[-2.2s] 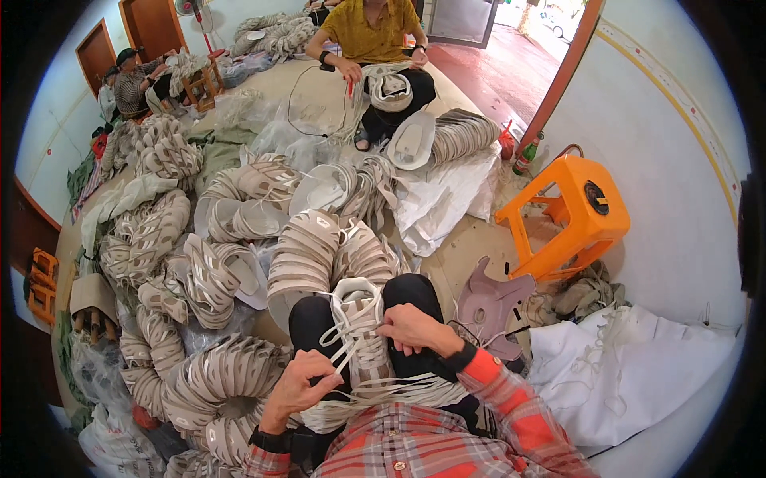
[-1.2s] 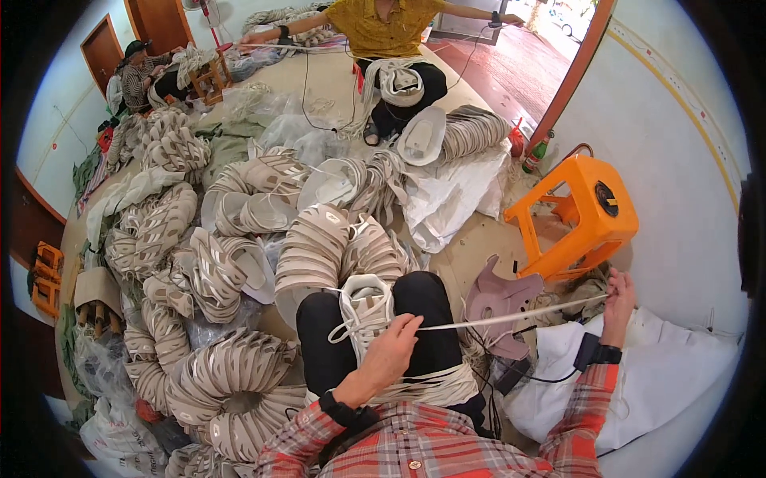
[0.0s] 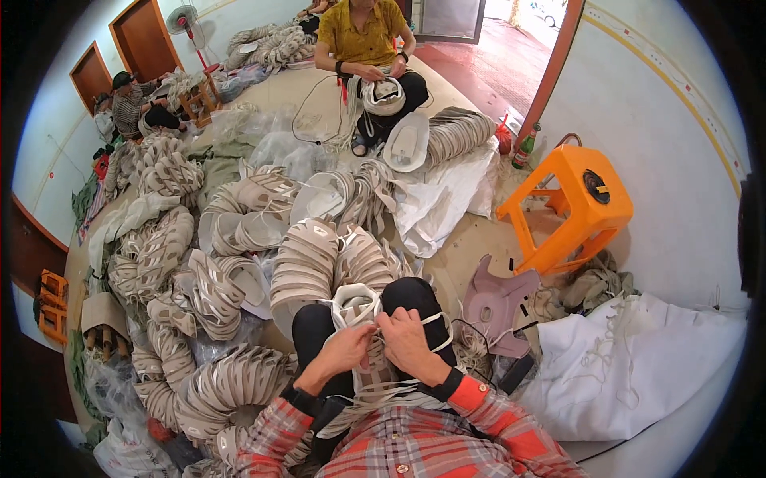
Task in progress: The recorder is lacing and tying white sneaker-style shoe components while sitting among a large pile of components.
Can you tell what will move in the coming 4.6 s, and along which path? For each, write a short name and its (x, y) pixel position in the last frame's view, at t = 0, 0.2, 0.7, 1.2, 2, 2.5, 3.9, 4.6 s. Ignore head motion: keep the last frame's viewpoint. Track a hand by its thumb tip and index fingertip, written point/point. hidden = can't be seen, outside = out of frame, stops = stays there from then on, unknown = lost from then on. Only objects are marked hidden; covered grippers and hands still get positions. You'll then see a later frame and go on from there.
white shoelace: (375, 329) (373, 327) (370, 332) (349, 333) (339, 337) (336, 341) (338, 346) (343, 339)
left hand: (368, 332)/(375, 331) (369, 327)/(369, 335) (353, 330)/(347, 326) (235, 327)/(238, 329) (113, 353)/(116, 351) (190, 365)/(186, 359) (231, 419)/(232, 419) (316, 352)/(317, 345)
right hand: (388, 339)/(383, 327) (389, 340)/(382, 326) (390, 346)/(391, 339) (404, 361)/(404, 361) (388, 329)/(382, 321) (367, 329)/(366, 324) (359, 335)/(368, 342) (347, 418)/(346, 412)

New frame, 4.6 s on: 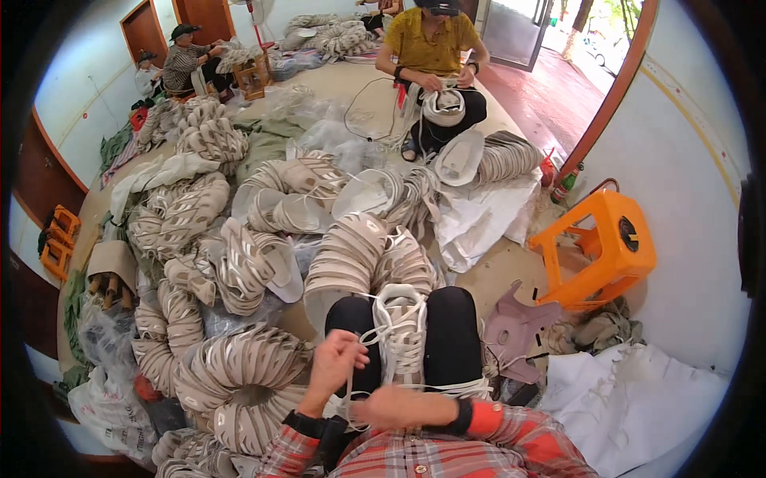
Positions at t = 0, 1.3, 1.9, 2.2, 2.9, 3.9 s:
white shoelace: (383, 336) (396, 331) (385, 325) (399, 319) (416, 323) (455, 347)
left hand: (353, 343)/(354, 337) (383, 333)/(379, 332) (381, 332)/(378, 340) (354, 346)/(359, 354) (383, 342)/(384, 324) (440, 355)/(454, 341)
right hand: (371, 415)/(369, 408) (398, 329)/(387, 326) (392, 332)/(390, 336) (441, 298)/(445, 292) (574, 253)/(571, 249) (559, 295)/(553, 292)

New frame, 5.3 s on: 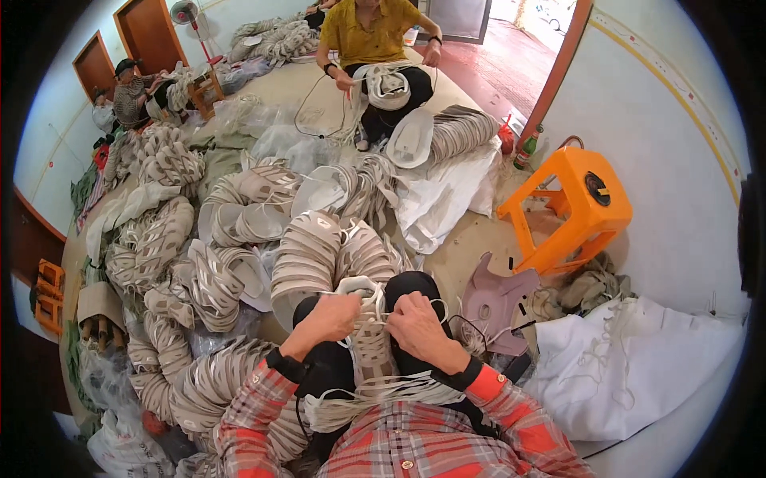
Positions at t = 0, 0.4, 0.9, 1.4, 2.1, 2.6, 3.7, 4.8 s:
white shoelace: (372, 321) (368, 320) (375, 324) (362, 322) (386, 324) (370, 320) (363, 344) hidden
left hand: (352, 313)/(350, 308) (335, 311)/(335, 320) (333, 319)/(333, 326) (276, 323)/(282, 325) (365, 308)/(368, 307) (357, 284)/(363, 284) (291, 308)/(286, 304) (253, 297)/(246, 292)
right hand: (394, 325)/(398, 324) (408, 317)/(413, 313) (412, 324)/(420, 323) (402, 347)/(409, 338) (381, 343)/(378, 332) (370, 286)/(369, 282) (362, 296)/(369, 291) (363, 304)/(362, 286)

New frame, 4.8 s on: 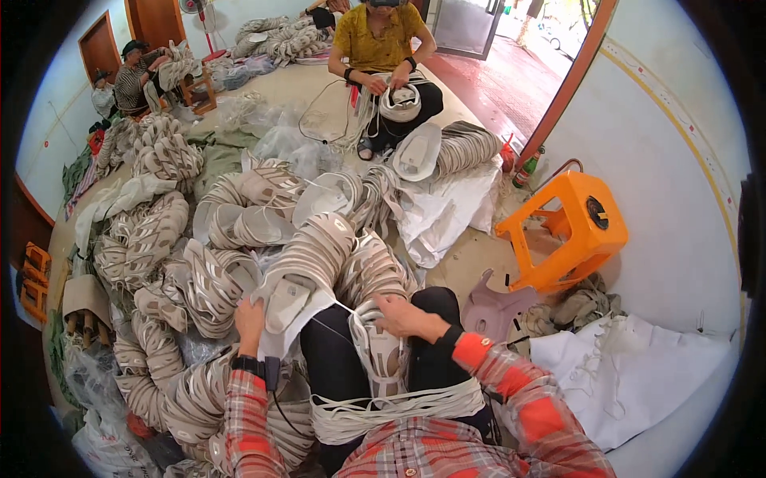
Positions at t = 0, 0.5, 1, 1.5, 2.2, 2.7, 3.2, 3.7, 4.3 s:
white shoelace: hidden hidden hidden hidden hidden hidden (393, 395) (360, 398) (362, 398)
left hand: (259, 302)/(251, 297) (368, 312)/(364, 303) (355, 324)/(351, 307) (360, 337)/(351, 308) (392, 327)/(386, 308) (393, 354)/(361, 324) (378, 383)/(373, 367) (209, 394)/(211, 385) (135, 358)/(136, 357)
right hand: (377, 317)/(376, 298) (383, 296)/(379, 284) (378, 320)/(383, 310) (375, 314)/(372, 302) (405, 320)/(402, 306) (393, 321)/(389, 300) (419, 386)/(419, 379) (475, 386)/(468, 387) (520, 326)/(519, 324)

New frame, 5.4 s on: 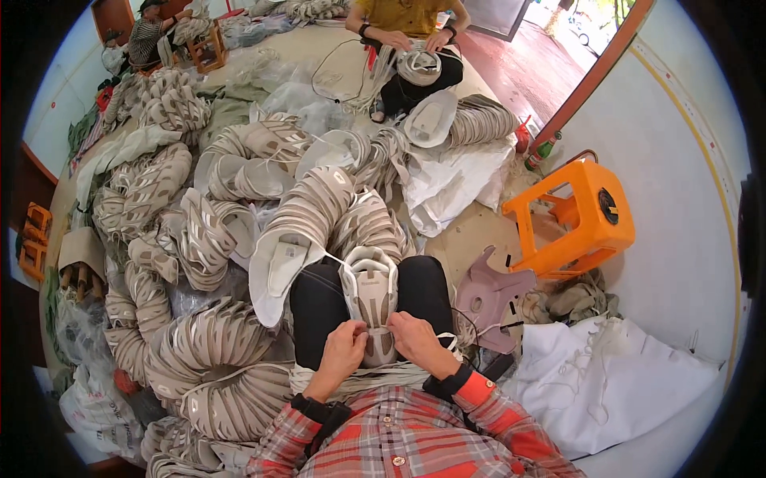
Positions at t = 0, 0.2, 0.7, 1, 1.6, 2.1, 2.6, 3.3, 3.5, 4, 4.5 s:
white shoelace: (378, 331) (378, 331) (377, 329) (381, 330) (379, 331) (376, 330) (379, 328) (373, 329) (374, 328) (376, 329) (400, 335)
left hand: (365, 334)/(362, 325) (365, 333)/(362, 324) (368, 336)/(367, 323) (370, 336)/(369, 323) (372, 338)/(370, 323) (371, 336)/(368, 324) (374, 330)/(366, 328) (300, 275)/(306, 278) (234, 271)/(236, 272) (179, 330)/(179, 326) (405, 309)/(406, 312)
right hand: (394, 328)/(394, 325) (394, 331)/(394, 325) (387, 338)/(388, 327) (395, 336)/(396, 327) (392, 336)/(390, 326) (384, 325)/(386, 320) (386, 327)/(388, 317) (481, 334)/(479, 332) (551, 305)/(540, 296) (595, 312)/(596, 306) (427, 343)/(423, 338)

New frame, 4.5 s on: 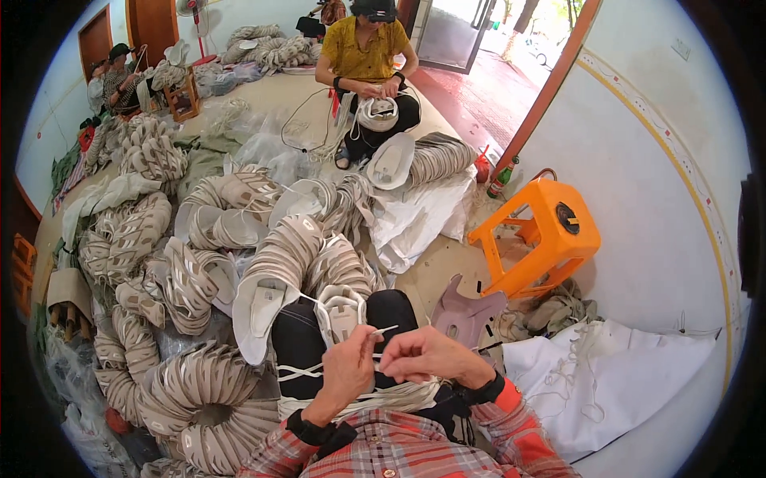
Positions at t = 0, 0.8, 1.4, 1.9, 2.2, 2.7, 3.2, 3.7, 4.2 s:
white shoelace: (369, 356) (358, 350) (360, 349) (355, 353) (360, 374) (364, 347) (411, 357) (385, 358) (353, 354)
left hand: (371, 333)/(373, 336) (329, 350)/(330, 353) (361, 354)/(364, 345) (355, 355)/(357, 344) (364, 399)/(373, 387) (347, 366)/(345, 358) (389, 376)/(388, 366) (376, 423)/(380, 413) (273, 363)/(279, 358)
right hand: (393, 360)/(388, 357) (429, 306)/(413, 295) (369, 344)/(365, 339) (366, 343)/(365, 340) (500, 172)/(458, 176) (622, 172)/(584, 159) (626, 213)/(606, 201) (641, 271)/(630, 257) (418, 338)/(414, 336)

